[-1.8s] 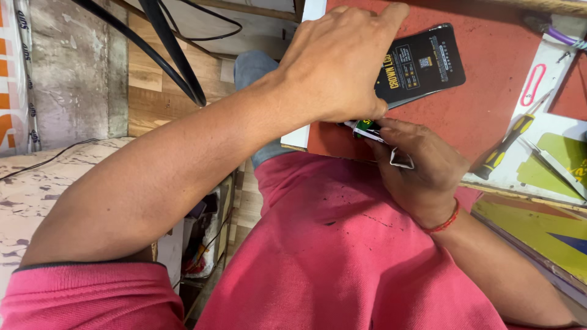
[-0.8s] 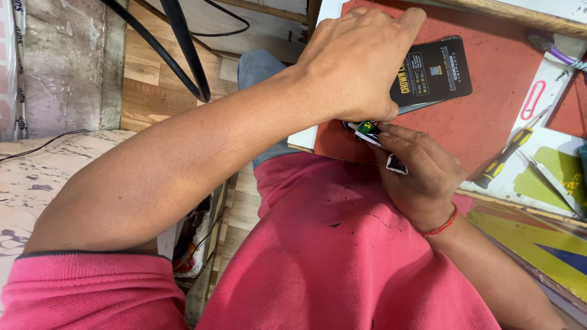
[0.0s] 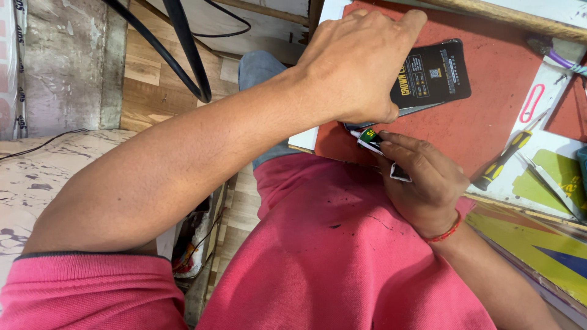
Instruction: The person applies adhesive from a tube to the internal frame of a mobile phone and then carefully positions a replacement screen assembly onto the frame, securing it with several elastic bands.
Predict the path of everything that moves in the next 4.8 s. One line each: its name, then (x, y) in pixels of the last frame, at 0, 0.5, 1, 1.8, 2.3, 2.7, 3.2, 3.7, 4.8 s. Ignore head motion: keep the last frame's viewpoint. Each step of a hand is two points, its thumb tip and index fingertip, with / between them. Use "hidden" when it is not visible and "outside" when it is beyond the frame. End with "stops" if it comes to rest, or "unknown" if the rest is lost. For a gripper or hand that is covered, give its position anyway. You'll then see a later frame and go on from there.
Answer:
black and white SPX adhesive tube: (388, 154) (395, 157) (398, 157) (389, 156) (394, 156) (400, 155) (403, 155) (407, 154) (420, 151)
left hand: (378, 108)/(396, 33) (379, 105)/(398, 33) (381, 109)/(396, 37) (381, 109)/(397, 36) (380, 110)/(397, 38) (382, 109)/(398, 36) (383, 109)/(400, 34) (384, 111)/(396, 38) (381, 109)/(400, 21)
right hand: (383, 146)/(387, 146) (390, 150)/(399, 149) (393, 154)/(403, 147) (386, 153)/(392, 146) (392, 154)/(397, 147) (397, 153)/(402, 146) (397, 151)/(406, 146) (401, 150)/(412, 143) (407, 143)/(424, 142)

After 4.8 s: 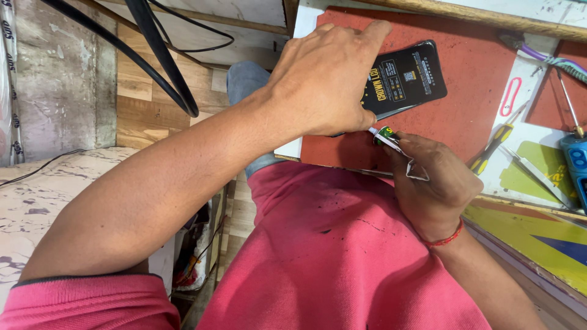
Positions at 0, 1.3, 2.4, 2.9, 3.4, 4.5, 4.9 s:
black and white SPX adhesive tube: (404, 153) (418, 145) (426, 141) (432, 139) (438, 138) (444, 135) (458, 131)
left hand: (362, 115)/(372, 28) (360, 121)/(367, 31) (356, 119)/(365, 26) (355, 121)/(363, 28) (357, 122)/(363, 29) (352, 124)/(359, 34) (353, 125)/(360, 35)
right hand: (391, 146)/(407, 144) (409, 140)/(423, 140) (414, 136)/(430, 135) (422, 132)/(436, 134) (426, 131)/(440, 131) (432, 130)/(448, 127) (443, 125)/(459, 120)

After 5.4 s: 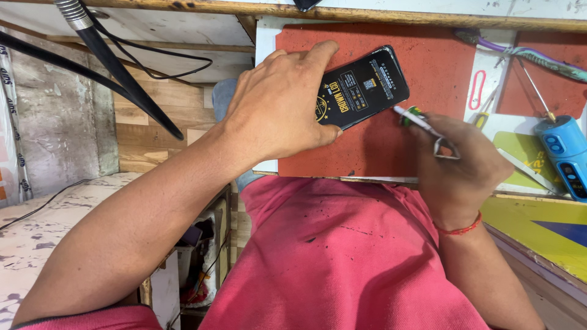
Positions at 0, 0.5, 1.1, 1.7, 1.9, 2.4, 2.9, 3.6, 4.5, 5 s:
black and white SPX adhesive tube: (432, 131) (442, 129) (448, 126) (461, 73) (441, 67) (433, 68) (435, 70) (437, 77) (438, 86) (439, 90)
left hand: (330, 132)/(325, 43) (331, 134)/(327, 47) (328, 136)/(327, 48) (331, 134)/(326, 49) (332, 138)/(322, 51) (335, 139)/(324, 54) (334, 141)/(322, 56) (334, 142)/(325, 55) (333, 142)/(321, 60) (332, 142)/(319, 59)
right hand: (417, 124)/(431, 123) (427, 123)/(440, 119) (433, 121)/(446, 119) (441, 77)/(458, 63) (427, 64)/(440, 46) (418, 65)/(428, 47) (423, 67)/(431, 50) (429, 71)/(432, 61) (433, 81)/(435, 68) (435, 89)/(436, 77)

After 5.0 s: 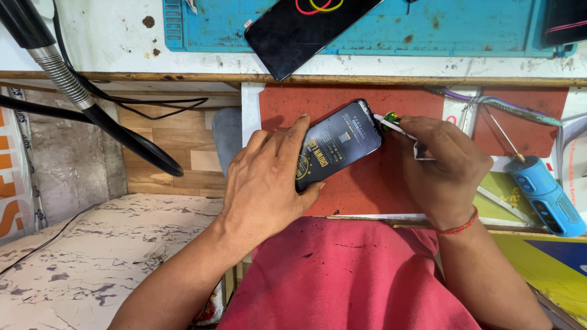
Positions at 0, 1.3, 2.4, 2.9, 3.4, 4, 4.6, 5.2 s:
black and white SPX adhesive tube: (412, 137) (421, 152) (427, 165) (429, 165) (427, 170) (490, 139) (471, 142) (471, 142)
right hand: (410, 135)/(407, 126) (414, 145)/(415, 139) (423, 161)/(422, 154) (422, 159)/(421, 153) (421, 165)/(420, 154) (471, 136)/(488, 115) (385, 125)/(365, 111) (400, 119)/(384, 107)

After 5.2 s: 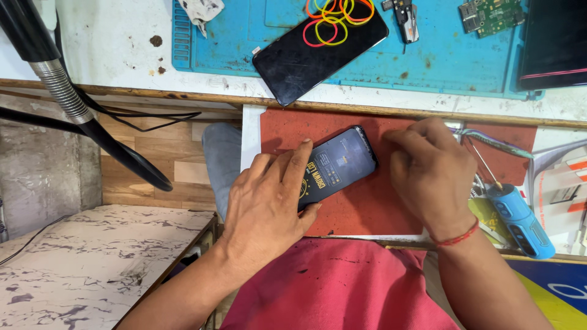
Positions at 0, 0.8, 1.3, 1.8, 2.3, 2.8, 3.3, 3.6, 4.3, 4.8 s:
black and white SPX adhesive tube: (476, 188) (476, 188) (476, 188) (476, 188) (476, 188) (485, 183) (493, 179) (426, 158) (412, 161) (412, 166)
right hand: (400, 147)/(386, 134) (392, 172)/(375, 153) (382, 207)/(380, 169) (362, 224)/(350, 203) (379, 205)/(372, 180) (446, 171)/(459, 157) (476, 173)/(486, 171) (415, 163)/(423, 150) (407, 165)/(407, 156) (406, 166)/(406, 160)

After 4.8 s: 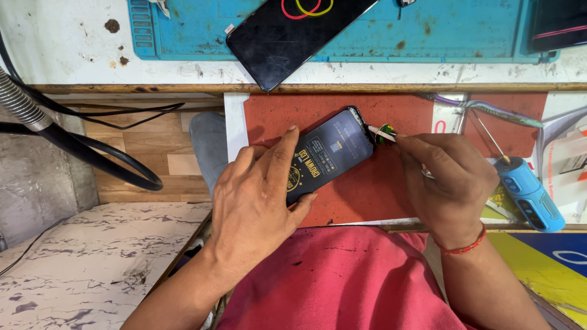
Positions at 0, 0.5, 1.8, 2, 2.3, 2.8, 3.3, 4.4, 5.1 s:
black and white SPX adhesive tube: (411, 147) (412, 149) (489, 116) stops
left hand: (307, 199)/(291, 124) (308, 197)/(291, 123) (309, 198)/(294, 124) (308, 200)/(293, 127) (309, 199)/(296, 125) (309, 197)/(299, 126) (314, 194)/(302, 128) (316, 193)/(304, 135) (328, 180)/(320, 154)
right hand: (404, 145)/(404, 139) (405, 148)/(407, 142) (398, 147)/(384, 128) (387, 142)/(369, 126) (402, 164)/(391, 152) (395, 170)/(389, 145) (374, 189)/(354, 158) (371, 186)/(358, 157) (359, 165)/(386, 105)

